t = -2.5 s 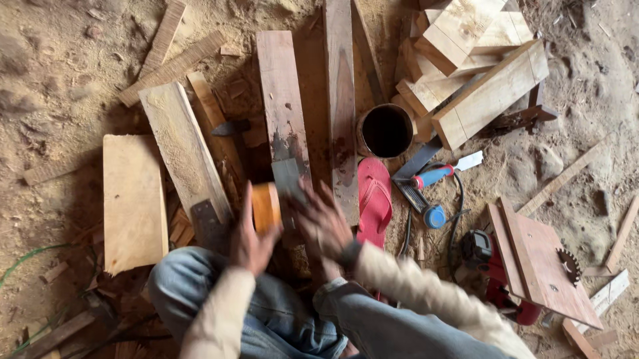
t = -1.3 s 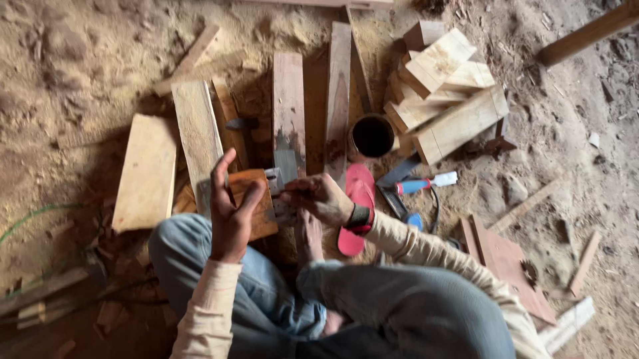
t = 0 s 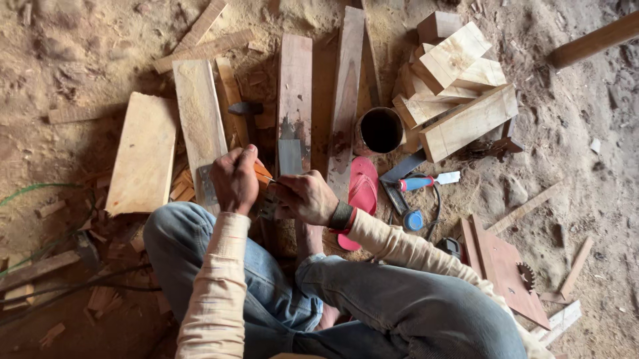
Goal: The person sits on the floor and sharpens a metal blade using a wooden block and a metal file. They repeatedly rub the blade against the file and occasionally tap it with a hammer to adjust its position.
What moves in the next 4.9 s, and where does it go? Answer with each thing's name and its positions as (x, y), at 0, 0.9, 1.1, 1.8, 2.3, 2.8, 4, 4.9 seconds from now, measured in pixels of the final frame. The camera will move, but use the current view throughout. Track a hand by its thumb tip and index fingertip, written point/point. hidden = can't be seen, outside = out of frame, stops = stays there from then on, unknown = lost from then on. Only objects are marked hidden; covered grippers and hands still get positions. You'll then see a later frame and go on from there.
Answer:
orange wooden block: (260, 176) (196, 134) (182, 131) (205, 199) (157, 170) (177, 183) (249, 177) (257, 188)
slotted metal planer blade: (270, 194) (244, 171) (244, 166) (270, 156) (159, 126) (148, 146) stops
slotted metal planer blade: (206, 185) (206, 185) (206, 185) (206, 185) (206, 185) (206, 185) (279, 175) (281, 182)
left hand: (246, 144)/(253, 163) (152, 80)/(169, 104) (129, 78)/(149, 96) (211, 148)/(213, 145) (151, 134)/(148, 134) (189, 174)/(170, 147) (227, 131)/(241, 140) (247, 146)/(254, 147)
right hand: (275, 209)/(271, 187) (253, 186)/(257, 173) (261, 179)/(267, 173) (286, 164)/(280, 167) (300, 149)/(291, 145) (288, 168)/(281, 164) (291, 170)/(288, 168) (287, 179)/(287, 172)

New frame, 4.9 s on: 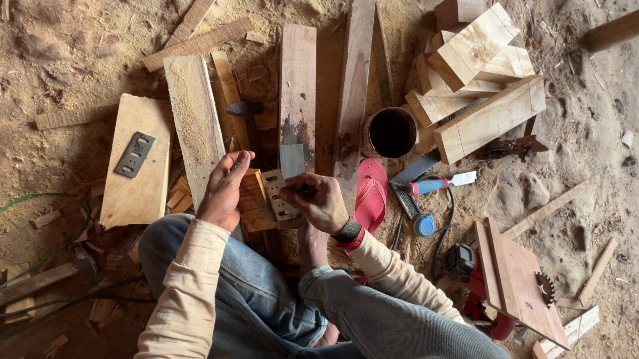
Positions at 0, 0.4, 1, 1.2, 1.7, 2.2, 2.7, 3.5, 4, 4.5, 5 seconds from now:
orange wooden block: (255, 200) (250, 199) (294, 244) (294, 243) (291, 242) (290, 247) (282, 243) (294, 254) (271, 254) (258, 206) (262, 208)
slotted metal planer blade: (280, 194) (305, 171) (329, 167) (327, 170) (328, 173) (330, 177) (332, 170) (333, 177) (332, 189) (347, 190) (343, 191)
left hand: (243, 157)/(251, 155) (235, 155)/(244, 155) (294, 207)/(306, 199) (293, 206)/(305, 199) (285, 205)/(296, 201) (280, 213)/(289, 206) (304, 223)/(305, 217) (298, 219)/(299, 219) (295, 223)/(299, 208) (301, 221)/(308, 202) (295, 223)/(298, 204)
right hand: (285, 195)/(286, 186) (318, 173)/(315, 165) (346, 174)/(342, 166) (345, 177)/(344, 170) (342, 185)/(345, 175) (341, 191)/(344, 177) (350, 184)/(350, 174) (346, 190)/(352, 182) (345, 196)/(346, 186) (351, 198)/(333, 179) (347, 195)/(330, 178)

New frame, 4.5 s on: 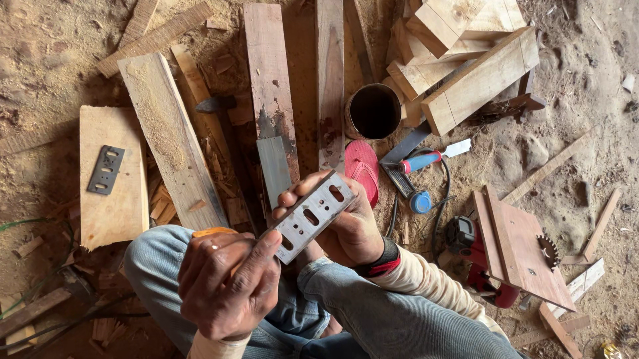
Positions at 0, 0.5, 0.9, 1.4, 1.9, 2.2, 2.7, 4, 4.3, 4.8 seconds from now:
orange wooden block: (216, 237) (222, 237) (227, 236) (220, 246) (213, 258) (216, 258) (216, 260) (245, 225) stops
slotted metal planer blade: (310, 216) (308, 217) (308, 218) (303, 219) (317, 227) (316, 228) (312, 228) (267, 210) stops
left hand: (270, 243)/(273, 227) (265, 244)/(263, 227) (266, 247)/(265, 229) (261, 246)/(259, 229) (282, 257)/(286, 262) (291, 266)/(293, 271) (280, 264)/(278, 263) (215, 177)/(228, 173) (219, 180)/(230, 176) (216, 184)/(229, 179)
right hand: (326, 210)/(304, 190) (320, 207)/(301, 189) (321, 207)/(301, 191) (319, 225)/(297, 187) (324, 239)/(316, 214) (324, 238)/(315, 218) (318, 235)/(307, 212) (275, 213)/(276, 204) (273, 219)/(276, 209) (272, 219)/(276, 208)

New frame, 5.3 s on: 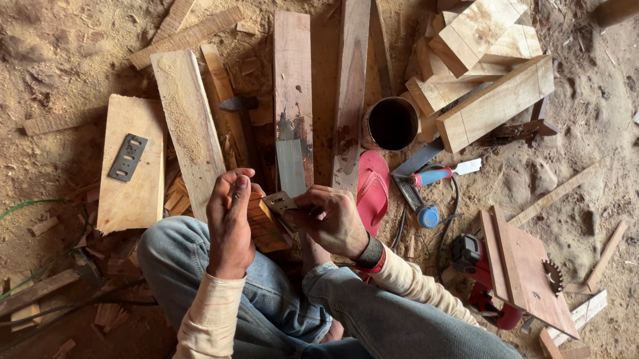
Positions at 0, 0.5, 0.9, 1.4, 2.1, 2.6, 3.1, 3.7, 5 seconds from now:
orange wooden block: (266, 223) (263, 224) (258, 204) (258, 209) (215, 141) (189, 113) (187, 113) (180, 110) (213, 134)
slotted metal planer blade: (283, 207) (276, 206) (287, 201) (286, 201) (240, 131) (220, 129) (204, 128) (199, 125) (232, 136)
left hand: (242, 178)/(252, 175) (236, 174)/(249, 178) (265, 192)/(251, 162) (263, 194)/(248, 172) (232, 143)/(188, 117) (203, 116)/(174, 97) (194, 110)/(170, 95) (191, 109)/(168, 90) (224, 121)/(203, 96)
right hand: (289, 215)/(293, 205) (283, 213)/(288, 206) (288, 206)/(294, 204) (284, 205)/(299, 207) (285, 197)/(284, 172) (298, 191)/(298, 165) (302, 194)/(302, 168) (303, 190)/(298, 172) (309, 187)/(307, 164)

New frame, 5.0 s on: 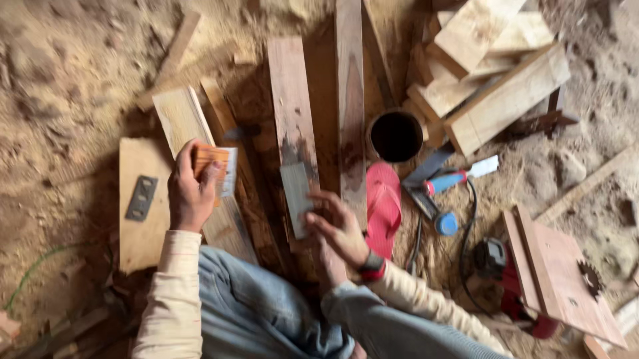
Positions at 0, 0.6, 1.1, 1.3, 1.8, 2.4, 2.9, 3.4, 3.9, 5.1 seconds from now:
orange wooden block: (210, 172) (264, 207) (267, 203) (296, 204) (330, 177) (329, 170) (326, 171) (333, 178) (330, 180) (317, 177)
slotted metal planer blade: (229, 172) (285, 220) (278, 216) (302, 228) (312, 179) (308, 168) (306, 170) (310, 182) (308, 180) (307, 161)
hammer with wooden handle: (261, 186) (261, 186) (261, 186) (261, 186) (252, 173) (252, 197) (272, 214) (257, 235) (248, 230) (230, 249)
left hand: (219, 159)/(198, 136) (270, 198)/(257, 195) (263, 184)/(261, 187) (291, 186)/(287, 172) (261, 179)/(241, 157) (257, 208)/(241, 188) (274, 245)/(256, 224) (270, 252)/(241, 219) (258, 252)/(246, 236) (242, 253)/(245, 242)
right hand: (307, 216)/(305, 191) (282, 229)/(293, 223) (297, 231)/(289, 219) (314, 223)/(305, 167) (324, 194)/(329, 160) (319, 184)/(325, 155) (323, 190)/(329, 160) (324, 196)/(330, 163) (324, 201)/(328, 170) (322, 180)/(333, 149)

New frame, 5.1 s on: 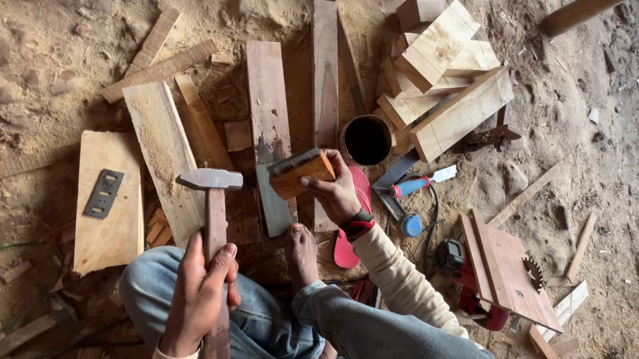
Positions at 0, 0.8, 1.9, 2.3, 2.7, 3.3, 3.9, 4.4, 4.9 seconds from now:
orange wooden block: (303, 177) (313, 150) (300, 117) (300, 118) (302, 114) (300, 116) (284, 113) (288, 113) (298, 104)
slotted metal planer blade: (294, 162) (304, 132) hidden hidden (289, 131) (281, 127) hidden hidden (284, 119)
hammer with wooden handle: (216, 244) (221, 257) (260, 135) (259, 136) (222, 201) (216, 233) (273, 138) (264, 133) (222, 189)
left hand: (232, 244)/(234, 235) (239, 257)/(232, 258) (266, 145)/(250, 116) (267, 144)/(251, 116) (236, 173)/(228, 161) (230, 212)/(220, 206) (278, 146)/(267, 122) (268, 141)/(255, 118) (235, 172)/(227, 170)
right hand: (308, 179)/(318, 152) (321, 144)/(326, 122) (307, 115)/(305, 114) (308, 111)/(305, 111) (330, 108)/(316, 129) (309, 125)/(300, 128) (293, 127)/(296, 106) (295, 127)/(299, 107) (308, 119)/(309, 106)

